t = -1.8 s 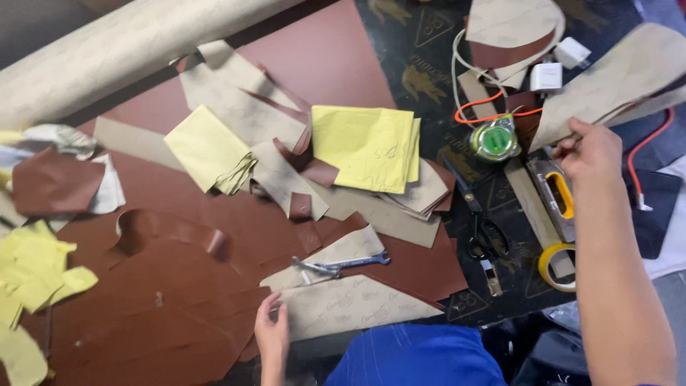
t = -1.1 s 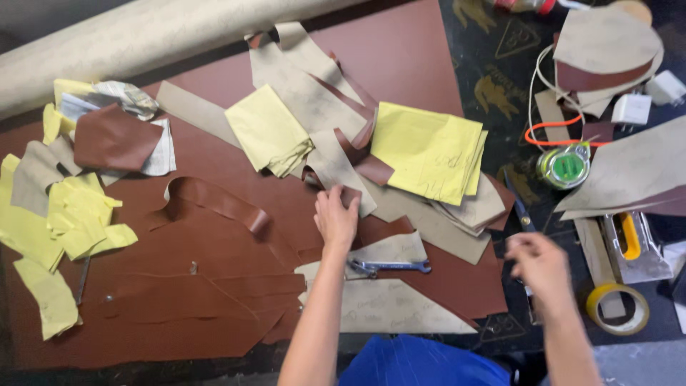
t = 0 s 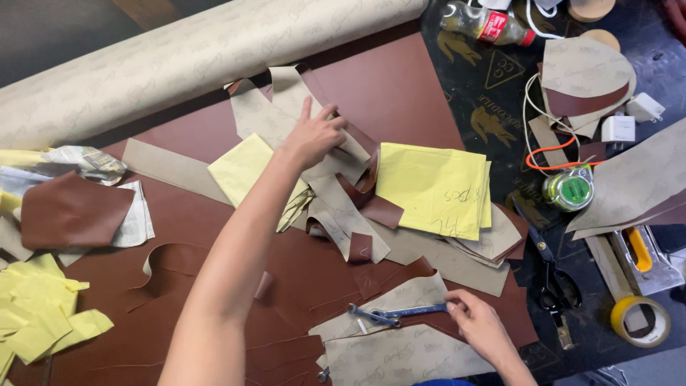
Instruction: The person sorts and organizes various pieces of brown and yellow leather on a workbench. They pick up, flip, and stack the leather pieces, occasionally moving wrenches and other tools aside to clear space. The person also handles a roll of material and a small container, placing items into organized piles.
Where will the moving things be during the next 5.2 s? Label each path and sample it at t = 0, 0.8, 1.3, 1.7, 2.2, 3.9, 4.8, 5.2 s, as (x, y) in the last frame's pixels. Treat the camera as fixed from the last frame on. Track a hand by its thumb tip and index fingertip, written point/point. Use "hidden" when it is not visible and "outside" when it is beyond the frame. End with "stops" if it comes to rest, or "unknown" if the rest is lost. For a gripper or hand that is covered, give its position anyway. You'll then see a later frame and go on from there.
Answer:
bunch of beige-backed leather cutouts: (295, 120) (305, 121) (413, 188) (513, 336) outside hidden hidden (376, 229)
pointed beige-backed leather panel: (402, 356) (402, 356) (402, 356) (402, 356) (402, 356) (400, 340) (423, 316) (424, 324)
left hand: (321, 146)/(337, 145) (297, 117)/(313, 97) (361, 240)/(363, 205) outside/(452, 292) outside/(551, 344) (370, 380)/(342, 368) outside outside/(218, 385)
right hand: (449, 308)/(446, 300) (461, 302)/(459, 295) (476, 327)/(478, 236) (532, 315)/(526, 287) outside/(520, 366) unknown

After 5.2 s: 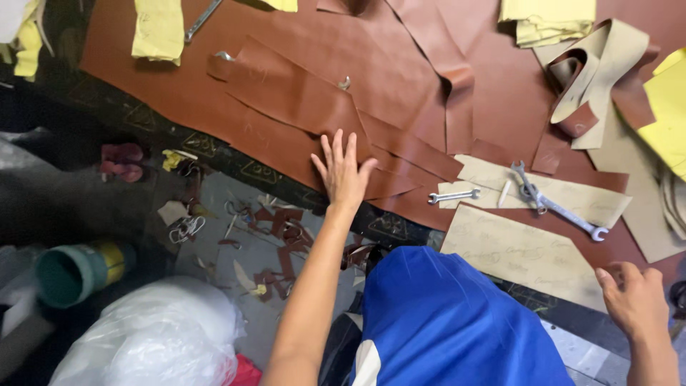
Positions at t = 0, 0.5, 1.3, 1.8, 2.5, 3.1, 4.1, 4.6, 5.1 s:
long beige-backed leather strip pair: (595, 80) (595, 80) (595, 80) (595, 80) (665, 104) hidden outside outside outside
pointed brown leather panel: (295, 94) (358, 94) (372, 102) (393, 100) (386, 112) stops
pointed beige-backed leather panel: (520, 255) (511, 251) (519, 261) (525, 271) (535, 285) stops
left hand: (372, 163)/(353, 136) (443, 127)/(438, 110) (367, 149)/(350, 123) (502, 122)/(509, 88) (634, 93)/(661, 87) outside outside outside outside
right hand: (601, 273)/(611, 271) (561, 257)/(564, 252) (545, 256)/(550, 255) (556, 268)/(559, 268) (563, 272)/(562, 275) outside outside outside outside

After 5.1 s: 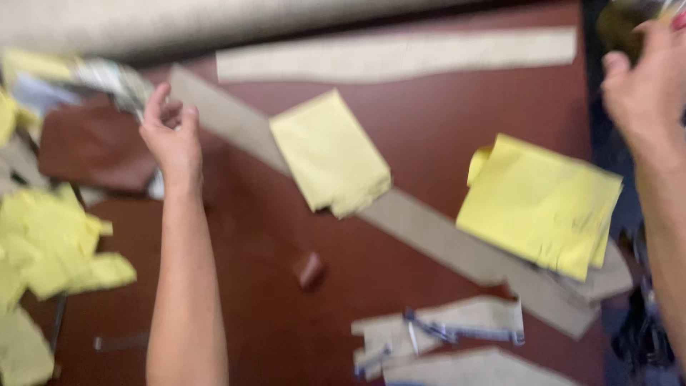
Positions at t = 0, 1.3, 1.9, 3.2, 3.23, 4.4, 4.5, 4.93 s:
notched beige-backed leather strip pair: (450, 320) (456, 317) (461, 314) (443, 376) (441, 376) outside outside outside
left hand: (197, 108)/(173, 85) (445, 347)/(445, 304) (452, 324)/(460, 306) outside outside outside outside outside
right hand: (615, 70)/(636, 47) (478, 316)/(475, 306) (494, 335)/(478, 308) outside/(417, 376) outside/(413, 379) outside/(374, 383) outside outside

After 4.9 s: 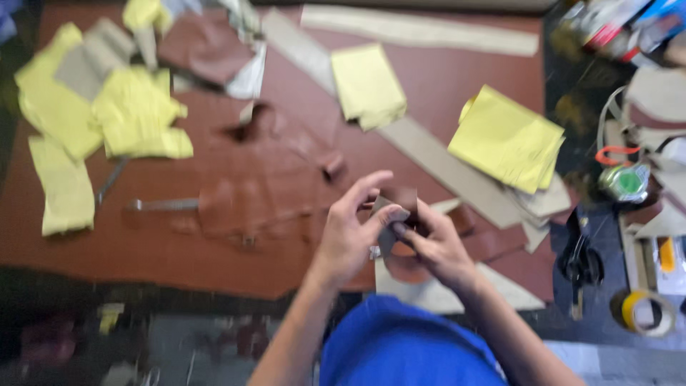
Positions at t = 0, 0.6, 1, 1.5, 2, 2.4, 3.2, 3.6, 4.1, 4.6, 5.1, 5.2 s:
notched beige-backed leather strip pair: (399, 220) (482, 158) (487, 103) (312, 185) (365, 45) (380, 37) stops
curled brown leather strip: (298, 137) (298, 137) (298, 137) (298, 137) (298, 137) (298, 137) (271, 159) (344, 194) (327, 184) stops
tapered brown leather strip: (298, 234) (298, 234) (298, 234) (298, 234) (298, 234) (298, 234) (298, 234) (298, 234) (259, 259) (291, 288) (316, 222) (321, 205)
left hand: (397, 208)/(389, 176) (477, 162)/(431, 94) (498, 94)/(463, 41) (264, 58)/(230, 46) (249, 24)/(225, 20) (238, 45)/(204, 30) (196, 224)/(186, 213) (195, 280)/(186, 270) (211, 288)/(204, 278) (245, 254)/(235, 255) (194, 205)/(159, 185) (199, 187)/(158, 158)
right hand: (395, 229)/(387, 200) (448, 198)/(438, 171) (389, 235)/(387, 198) (403, 308)/(387, 256) (495, 109)/(496, 107) (485, 32)/(498, 6) (330, 182)/(334, 178) (402, 206)/(404, 207) (329, 263)/(325, 241) (351, 302)/(341, 295) (455, 231)/(449, 230) (462, 209)/(457, 206)

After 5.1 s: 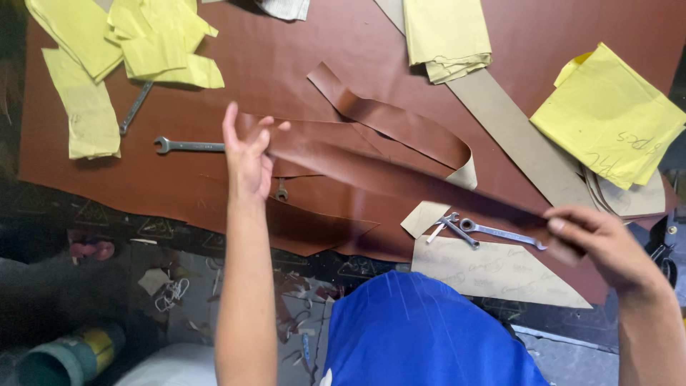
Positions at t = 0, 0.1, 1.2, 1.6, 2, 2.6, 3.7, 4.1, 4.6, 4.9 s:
curled brown leather strip: (407, 127) (407, 127) (453, 211) (472, 235) (451, 172) (416, 161) hidden hidden hidden hidden
tapered brown leather strip: (397, 180) (409, 162) (659, 15) outside outside outside hidden hidden hidden hidden
narrow brown leather strip with beige back: (322, 198) (322, 198) (439, 158) (522, 223) (495, 114) (440, 143) hidden hidden hidden hidden
pointed brown leather panel: (311, 145) (311, 145) (311, 145) (311, 145) (311, 145) (311, 145) (332, 118) (373, 124) stops
pointed beige-backed leather panel: (488, 272) (488, 272) (488, 272) (488, 272) (488, 272) (488, 272) (488, 272) (520, 299) (550, 330) (571, 338)
medium steel wrench: (460, 232) (460, 232) (460, 232) (460, 232) (460, 232) (460, 232) (460, 232) (490, 252) (507, 249) (521, 200)
left hand: (268, 134)/(232, 103) (277, 116)/(235, 71) (331, 102)/(320, 84) (478, 185)/(501, 178) outside outside (389, 154)/(377, 121) (459, 257)/(470, 226) (490, 246)/(506, 236) (491, 212)/(507, 192)
right hand: (556, 225)/(545, 220) (578, 203)/(571, 196) (563, 226)/(565, 204) (494, 203)/(531, 136) (459, 266)/(454, 232) (514, 278)/(509, 235) (487, 275)/(492, 261) (548, 316)/(571, 302) (557, 326)/(571, 312) (587, 340)/(599, 327)

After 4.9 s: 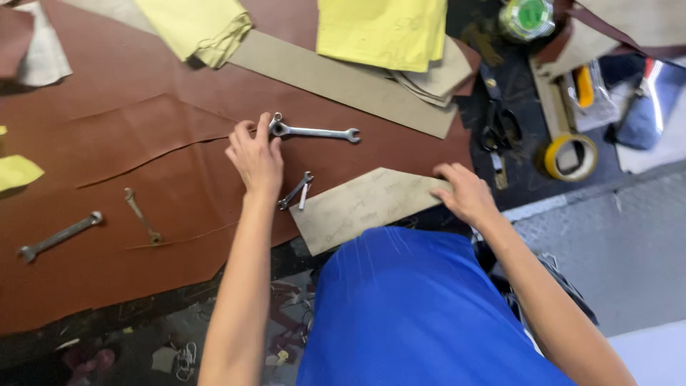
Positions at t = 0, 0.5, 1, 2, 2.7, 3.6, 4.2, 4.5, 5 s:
pointed beige-backed leather panel: (364, 206) (327, 209) (240, 227) (187, 266) (241, 248) (312, 216) (343, 207) (348, 203) (351, 206)
medium steel wrench: (272, 121) (239, 132) stops
left hand: (277, 143)/(270, 120) (337, 211)/(307, 179) (192, 254)/(202, 242) (113, 309)/(142, 277) (206, 270)/(235, 237) (274, 238)/(246, 233) (293, 234)/(260, 223) (293, 234)/(263, 221) (302, 232)/(272, 217)
right hand: (434, 193)/(438, 176) (377, 184)/(373, 166) (409, 181)/(408, 165) (442, 154)/(433, 147) (436, 166)/(430, 158) (373, 208)/(371, 180) (445, 166)/(447, 145) (440, 154)/(442, 139) (544, 221)/(549, 207)

